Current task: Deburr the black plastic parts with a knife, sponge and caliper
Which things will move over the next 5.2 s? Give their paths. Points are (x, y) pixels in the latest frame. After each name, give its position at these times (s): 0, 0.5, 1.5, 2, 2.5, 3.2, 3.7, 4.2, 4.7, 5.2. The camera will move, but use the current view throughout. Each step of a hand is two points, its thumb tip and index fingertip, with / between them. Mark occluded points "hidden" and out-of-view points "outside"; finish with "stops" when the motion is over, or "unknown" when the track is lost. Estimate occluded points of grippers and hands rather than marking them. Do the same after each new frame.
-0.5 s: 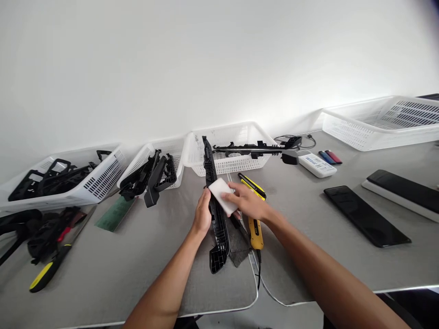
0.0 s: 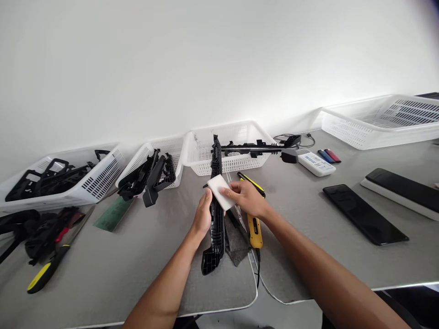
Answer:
long black plastic part: (217, 207) (214, 203) (216, 206) (214, 209) (211, 206) (212, 213) (212, 216) (212, 208) (212, 199) (222, 202)
white and gray sanding sponge: (221, 192) (224, 186) (220, 186) (233, 173) (254, 178) (264, 187) stops
yellow rotary tool: (254, 228) (254, 228) (254, 228) (254, 228) (254, 228) (252, 228) (262, 232) (268, 231) (243, 269) (249, 258)
left hand: (210, 187)/(222, 199) (202, 186)/(223, 197) (217, 190)/(221, 200) (221, 191)/(219, 208) (214, 189)/(216, 194) (210, 194)/(204, 190) (220, 252)/(204, 225) unknown
right hand: (219, 189)/(231, 200) (228, 195)/(227, 190) (239, 195)/(231, 190) (245, 186)/(244, 180) (251, 178)/(256, 180) (245, 230)/(248, 210) (256, 226)/(255, 209) (268, 240)/(256, 222) (261, 267)/(242, 243) (263, 259)/(248, 235)

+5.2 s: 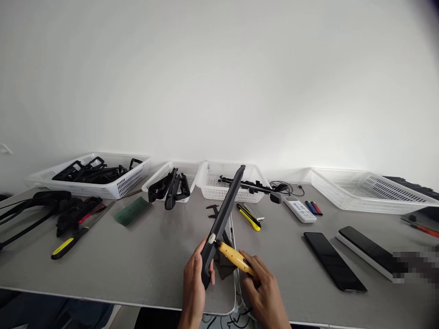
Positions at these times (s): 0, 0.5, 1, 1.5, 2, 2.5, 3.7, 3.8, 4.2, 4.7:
yellow rotary tool: (237, 259) (242, 253) (246, 241) (255, 221) (262, 205) (256, 218) (232, 291) (234, 286) (246, 256) (253, 231)
left hand: (197, 250)/(207, 236) (206, 255)/(206, 241) (207, 256)/(207, 243) (207, 257)/(209, 243) (208, 257)/(209, 244) (206, 256)/(209, 244) (188, 256)/(204, 247) (189, 256)/(204, 246) (208, 256)/(207, 246) (210, 258)/(207, 245)
right hand: (247, 276)/(238, 253) (249, 269)/(243, 244) (252, 257)/(249, 233) (257, 236)/(258, 217) (259, 216)/(265, 202) (254, 230)/(257, 213) (246, 309)/(234, 274) (246, 306)/(235, 271) (252, 272)/(249, 246) (252, 245)/(254, 228)

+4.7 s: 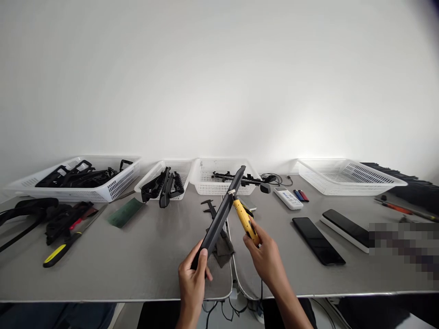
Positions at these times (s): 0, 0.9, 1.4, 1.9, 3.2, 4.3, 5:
long black plastic part: (222, 213) (224, 216) (215, 212) hidden (198, 208) hidden (220, 224)
yellow rotary tool: (246, 221) (252, 202) (229, 264) (230, 274) (251, 239) stops
dark gray cloth: (222, 250) (222, 250) (222, 250) (222, 250) (222, 250) (187, 246) (231, 189)
left hand: (206, 249)/(203, 239) (205, 250)/(205, 240) (184, 250)/(200, 238) unknown
right hand: (245, 234)/(247, 218) (249, 215)/(252, 202) (234, 282)/(230, 254) (232, 293)/(228, 267) (225, 243)/(223, 227) (204, 282)/(182, 256) (238, 196)/(232, 182)

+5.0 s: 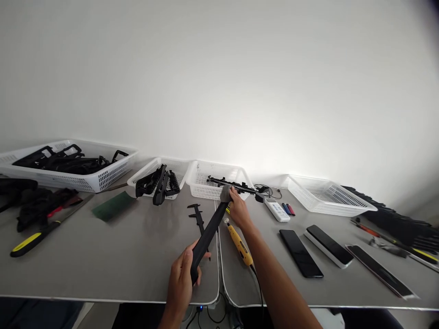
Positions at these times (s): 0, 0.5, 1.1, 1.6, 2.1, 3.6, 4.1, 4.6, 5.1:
long black plastic part: (213, 227) (207, 229) (209, 214) (201, 214) (198, 219) (190, 197) (184, 197) (188, 199) (190, 198)
dark gray cloth: (226, 194) (212, 207) (194, 244) (227, 240) (229, 236) stops
black caliper: (200, 225) (200, 225) (200, 225) (200, 225) (203, 222) (225, 202) stops
left hand: (192, 247)/(203, 239) (188, 245)/(199, 238) (181, 251)/(184, 251) (199, 248)/(199, 234) (203, 251)/(196, 249) (218, 210)/(215, 210) (216, 208)/(213, 207) (216, 208)/(218, 207) (218, 209)/(219, 207)
right hand: (232, 202)/(228, 187) (217, 227)/(211, 209) (198, 270)/(189, 266) (225, 251)/(223, 240) (204, 233)/(205, 230) (227, 208)/(227, 209) (227, 208)/(228, 209) (227, 208)/(233, 211) (226, 209)/(233, 211)

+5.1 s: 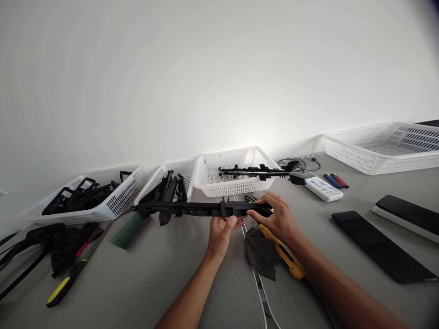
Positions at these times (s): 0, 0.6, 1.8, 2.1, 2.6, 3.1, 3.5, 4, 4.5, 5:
long black plastic part: (199, 209) (197, 211) (228, 223) (228, 224) (229, 225) (230, 224) (231, 224) (231, 225) (196, 222) (175, 243)
black caliper: (242, 209) (244, 209) (222, 224) (219, 226) (217, 227) (216, 227) (216, 230) (217, 228) (274, 184) (252, 213)
left hand: (236, 215)/(238, 209) (237, 217)/(236, 204) (257, 226)/(259, 228) (256, 226)/(259, 230) (254, 227)/(257, 237) (256, 228)/(260, 233) (254, 229)/(255, 240) (254, 228)/(255, 239) (231, 209)/(234, 211) (200, 208)/(203, 200)
right hand: (248, 210)/(259, 209) (250, 209)/(259, 208) (235, 221)/(246, 219) (233, 223)/(246, 223) (233, 225)/(244, 224) (232, 225)/(243, 224) (232, 224)/(244, 224) (233, 224)/(243, 224) (280, 189)/(289, 200) (257, 210)/(263, 215)

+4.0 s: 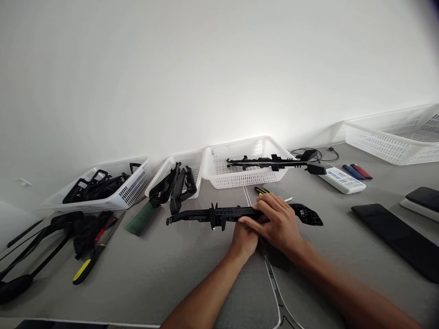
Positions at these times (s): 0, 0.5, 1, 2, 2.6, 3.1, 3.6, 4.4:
long black plastic part: (240, 215) (205, 211) (186, 231) (202, 195) (259, 162) stops
black caliper: (235, 215) (294, 169) (260, 203) (241, 194) (260, 205) (264, 210) (259, 209) (258, 206)
black smartphone: (398, 239) (398, 239) (398, 239) (398, 239) (398, 239) (398, 239) (359, 227) (316, 213)
left hand: (265, 218)/(266, 229) (241, 199)/(243, 201) (210, 197)/(212, 190) (236, 204)/(228, 191) (256, 209)/(257, 205) (248, 209)/(251, 217) (248, 215)/(252, 212) (246, 211)/(251, 211)
right hand: (243, 214)/(254, 214) (296, 178)/(305, 190) (267, 200)/(275, 206) (274, 187)/(275, 212) (297, 174)/(287, 162) (308, 189)/(309, 186) unknown

